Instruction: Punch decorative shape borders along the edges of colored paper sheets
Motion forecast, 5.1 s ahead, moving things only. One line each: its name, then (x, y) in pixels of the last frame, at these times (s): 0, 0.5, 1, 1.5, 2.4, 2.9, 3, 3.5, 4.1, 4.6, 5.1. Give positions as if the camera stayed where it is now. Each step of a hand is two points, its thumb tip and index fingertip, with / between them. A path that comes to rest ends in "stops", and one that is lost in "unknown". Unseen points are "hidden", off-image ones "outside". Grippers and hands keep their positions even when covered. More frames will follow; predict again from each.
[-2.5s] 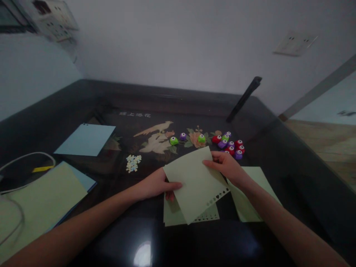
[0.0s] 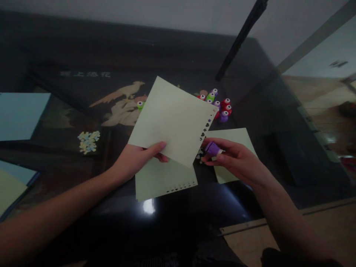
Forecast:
purple craft punch: (212, 150) (209, 150) (208, 151) (208, 153) (204, 154) stops
left hand: (166, 144)/(163, 147) (166, 150)/(161, 166) (164, 150)/(161, 166) (165, 150)/(162, 166) (169, 158)/(168, 157) (169, 157)/(167, 156) (170, 158)/(168, 155) (171, 157)/(169, 152) (170, 155)/(169, 156) (171, 157)/(168, 154) (170, 157)/(167, 154)
right hand: (213, 156)/(204, 140) (208, 158)/(203, 147) (206, 159)/(203, 149) (206, 160)/(204, 150) (200, 165)/(202, 154) (201, 163)/(201, 152) (200, 163)/(202, 152) (199, 162)/(200, 153) (200, 162)/(200, 152) (199, 161)/(201, 156) (199, 162)/(201, 155)

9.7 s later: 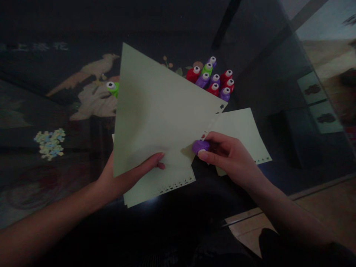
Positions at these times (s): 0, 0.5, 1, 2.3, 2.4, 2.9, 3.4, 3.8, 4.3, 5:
purple craft punch: (201, 148) (201, 148) (201, 147) (201, 147) (201, 147) (201, 147) (202, 148) (204, 147) (208, 140) (223, 128)
left hand: (160, 155)/(160, 164) (161, 155)/(159, 165) (160, 156)/(159, 165) (161, 154)/(159, 166) (161, 155)/(159, 167) (162, 159)/(161, 167) (161, 157)/(161, 168) (158, 153)/(158, 167) (155, 150)/(157, 166) (155, 145)/(155, 164)
right hand: (195, 157)/(198, 148) (196, 155)/(199, 150) (195, 156)/(198, 150) (195, 155)/(199, 149) (195, 155)/(198, 149) (195, 153)/(197, 147) (197, 157)/(195, 144) (201, 157)/(195, 137) (209, 141)/(200, 134) (215, 136)/(208, 120)

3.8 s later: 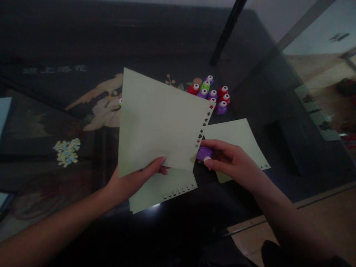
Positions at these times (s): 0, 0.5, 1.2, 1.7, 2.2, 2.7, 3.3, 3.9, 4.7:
pale green punched paper sheet: (162, 125) (162, 129) (158, 130) (159, 135) (157, 134) (142, 116) (150, 123) (156, 127) (203, 147)
purple craft punch: (205, 154) (208, 148) (221, 137) (209, 151) (224, 143) (232, 123) (233, 103) (228, 99) (228, 100)
left hand: (162, 160)/(162, 174) (160, 157)/(161, 173) (160, 153)/(160, 170) (160, 152)/(159, 169) (159, 152)/(158, 171) (149, 141)/(151, 151) (150, 145)/(151, 160) (153, 148)/(152, 164) (161, 136)/(161, 128)
right hand: (202, 164)/(196, 146) (209, 149)/(201, 142) (214, 145)/(208, 130) (203, 162)/(199, 152) (214, 153)/(210, 143) (224, 132)/(223, 118) (228, 109)/(228, 101) (226, 103)/(224, 94) (227, 123)/(222, 113)

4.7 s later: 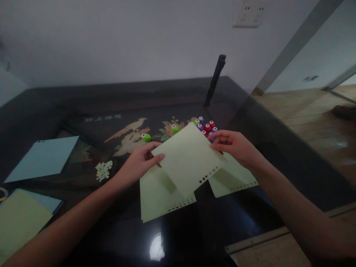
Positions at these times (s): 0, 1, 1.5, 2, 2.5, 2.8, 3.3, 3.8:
pale green punched paper sheet: (189, 158) (228, 168) (228, 169) (228, 169) (223, 172) stops
left hand: (167, 156)/(167, 152) (205, 156)/(203, 151) (205, 157)/(202, 154) (206, 156)/(203, 156) (147, 157)/(147, 158) (149, 171)/(147, 162) (151, 178)/(149, 161) (150, 177)/(149, 163)
right hand: (210, 146)/(207, 140) (246, 166)/(245, 162) (246, 167)/(244, 165) (245, 167)/(243, 166) (235, 155)/(233, 153) (190, 155)/(187, 151) (178, 169)/(174, 154) (179, 169)/(176, 159)

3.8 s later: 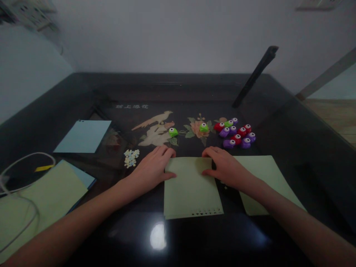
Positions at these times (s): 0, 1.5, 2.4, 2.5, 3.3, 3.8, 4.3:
pale green punched paper sheet: (191, 186) (202, 168) (236, 160) (236, 159) (255, 142) (260, 135) (259, 134)
green craft punch: (173, 132) (173, 132) (172, 131) (172, 132) (214, 161) (218, 164) (221, 167)
left hand: (173, 174)/(174, 159) (182, 166)/(185, 165) (176, 134)/(176, 129) (175, 135)/(177, 130) (216, 155)/(216, 157) (227, 174)/(222, 162) (228, 174)/(218, 164)
right hand: (204, 171)/(202, 161) (218, 170)/(214, 168) (245, 167)/(245, 172) (247, 166)/(247, 171) (262, 156)/(270, 167) (259, 159)/(265, 162) (258, 156)/(265, 162)

